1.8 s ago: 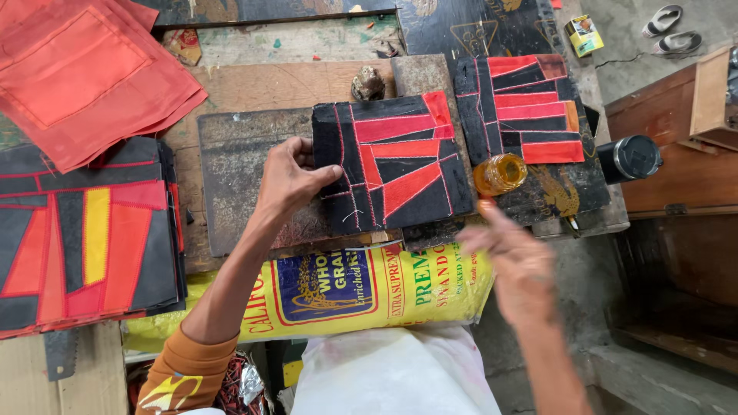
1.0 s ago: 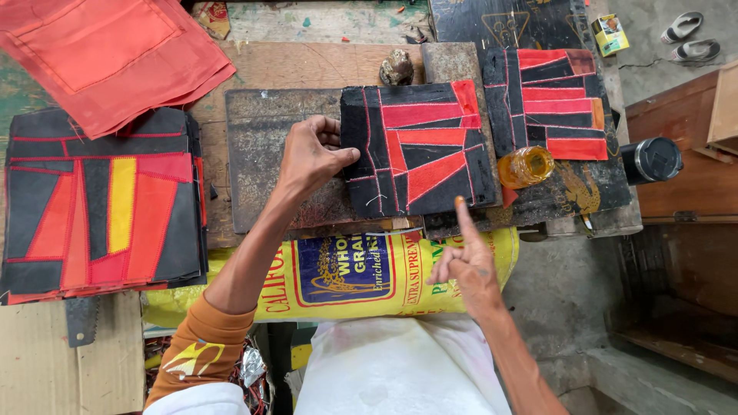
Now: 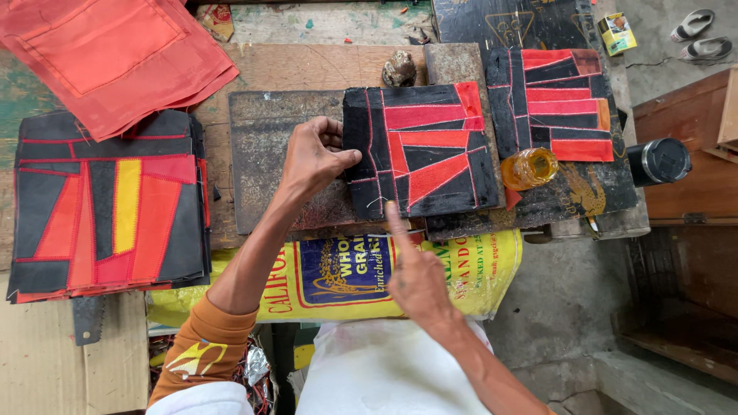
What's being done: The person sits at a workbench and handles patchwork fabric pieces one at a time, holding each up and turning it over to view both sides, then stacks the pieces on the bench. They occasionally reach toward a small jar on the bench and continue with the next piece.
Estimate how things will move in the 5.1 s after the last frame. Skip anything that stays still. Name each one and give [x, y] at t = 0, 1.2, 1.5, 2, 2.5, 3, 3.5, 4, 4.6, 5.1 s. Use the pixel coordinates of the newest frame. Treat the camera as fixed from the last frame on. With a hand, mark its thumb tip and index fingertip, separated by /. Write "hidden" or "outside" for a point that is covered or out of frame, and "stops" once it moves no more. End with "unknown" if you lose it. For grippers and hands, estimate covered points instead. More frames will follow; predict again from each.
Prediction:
red and black patchwork piece: [420, 151] [412, 157] [407, 162] [417, 159] [420, 157] [429, 155] [429, 153] [443, 146] [451, 132] [447, 138]
left hand: [357, 155]/[348, 136] [352, 162]/[343, 145] [349, 165]/[338, 148] [357, 163]/[346, 146] [360, 162]/[352, 145] [375, 130]/[360, 112] [431, 114]/[420, 89] [434, 96]/[451, 87] [412, 141]/[415, 99] [409, 148]/[407, 109]
right hand: [405, 266]/[397, 202] [444, 272]/[450, 208] [388, 279]/[381, 219] [467, 273]/[472, 211] [486, 254]/[488, 196] [467, 263]/[459, 200] [451, 262]/[440, 210] [584, 201]/[564, 165] [586, 206]/[569, 167] [645, 210]/[624, 187]

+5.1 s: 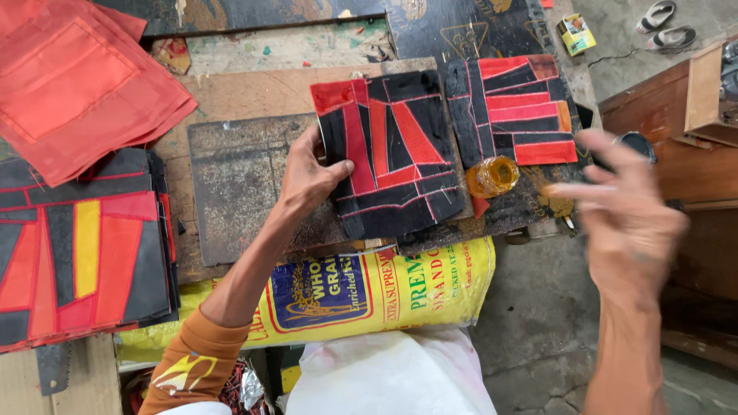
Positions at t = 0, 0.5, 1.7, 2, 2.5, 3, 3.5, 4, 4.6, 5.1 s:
right hand: [578, 212]/[551, 191] [458, 267]/[459, 202] [367, 290]/[351, 231] [448, 261]/[451, 202] [379, 284]/[360, 226] [369, 286]/[346, 225] [455, 260]/[447, 209] [453, 257]/[447, 202] [404, 280]/[385, 224] [528, 222]/[507, 191]

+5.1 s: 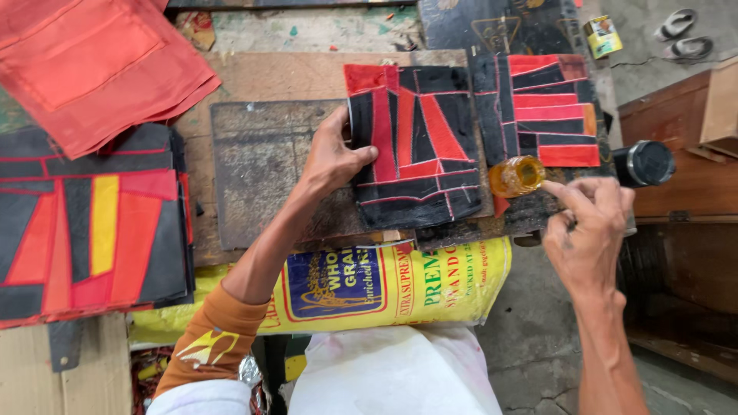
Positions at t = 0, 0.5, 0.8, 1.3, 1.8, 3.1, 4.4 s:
right hand: [566, 216]/[546, 181] [577, 199]/[553, 184] [474, 269]/[480, 204] [402, 284]/[396, 219] [398, 277]/[392, 211] [413, 270]/[379, 230] [479, 257]/[447, 217]

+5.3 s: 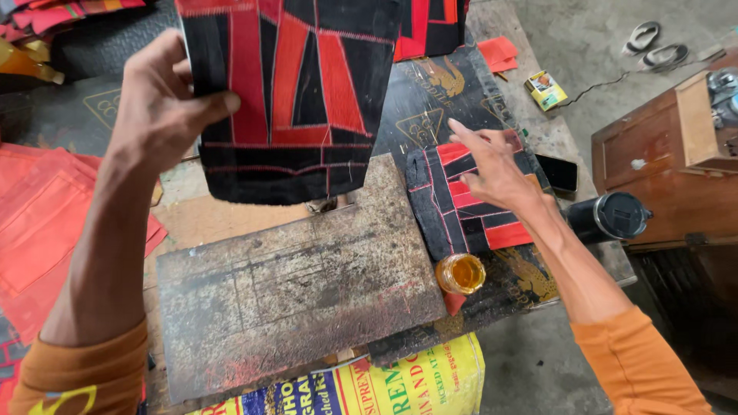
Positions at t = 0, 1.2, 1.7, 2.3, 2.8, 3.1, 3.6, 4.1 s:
red and black patchwork piece: [291, 86] [434, 107] [438, 103] [438, 103] [458, 109] stops
red and black patchwork piece with yellow stripe: [66, 371] [66, 371] [66, 371] [66, 371] [66, 371] [66, 371] [147, 337] [160, 296]
left hand: [239, 102]/[231, 44] [426, 95]/[418, 81] [429, 129]/[430, 133] [426, 123]/[434, 128] [394, 174]/[421, 178] [156, 253]/[135, 235] [201, 359]/[167, 352] outside
right hand: [466, 181]/[454, 123] [554, 123]/[554, 118] [526, 120]/[537, 111] [507, 94]/[529, 78] [542, 116]/[566, 86] [562, 205]/[570, 178] [447, 317]/[459, 271] [436, 334]/[456, 290]

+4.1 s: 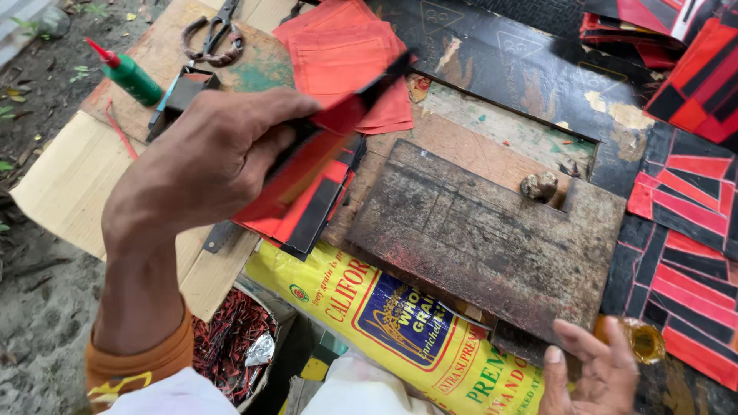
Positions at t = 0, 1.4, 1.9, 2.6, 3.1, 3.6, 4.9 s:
red and black patchwork piece with yellow stripe: [323, 141] [522, 253] [539, 265] [552, 268] [548, 269] [544, 269] [533, 263]
left hand: [280, 138]/[304, 116] [477, 230]/[492, 164] [483, 247]/[506, 211] [492, 248]/[517, 216] [492, 247]/[517, 214] [489, 247]/[513, 216] [484, 242]/[508, 214]
right hand: [553, 346]/[615, 324] [703, 394]/[710, 357] [669, 395]/[650, 347] [683, 413]/[678, 358] outside/[670, 367] outside [483, 381]/[526, 327]

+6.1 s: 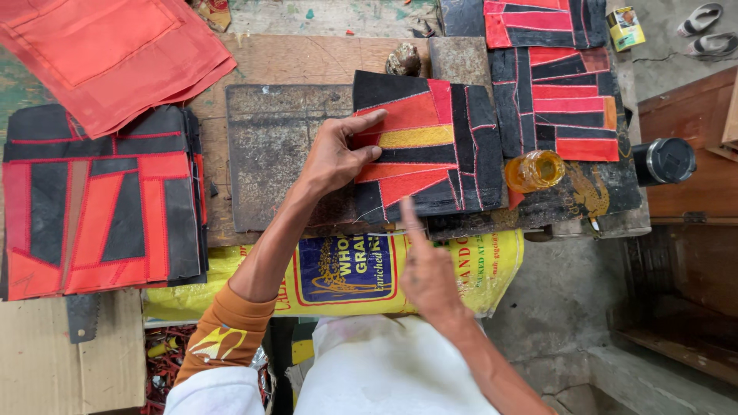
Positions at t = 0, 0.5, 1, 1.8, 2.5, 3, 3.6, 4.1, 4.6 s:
red and black patchwork piece with yellow stripe: [427, 146] [428, 146] [427, 147] [427, 146] [429, 147] [426, 149] [440, 109] [436, 146] [432, 139]
left hand: [379, 151]/[385, 110] [378, 151]/[385, 110] [377, 152]/[383, 112] [379, 150]/[384, 110] [379, 123]/[386, 89] [422, 100]/[415, 90] [391, 92]/[414, 44] [393, 148]/[385, 118] [392, 139]/[383, 109]
right hand: [415, 259]/[412, 196] [424, 261]/[414, 203] [443, 259]/[436, 201] [468, 255]/[469, 191] [398, 265]/[366, 207] [455, 234]/[431, 210] [571, 194]/[542, 170] [593, 211]/[569, 177] [482, 261]/[496, 196]

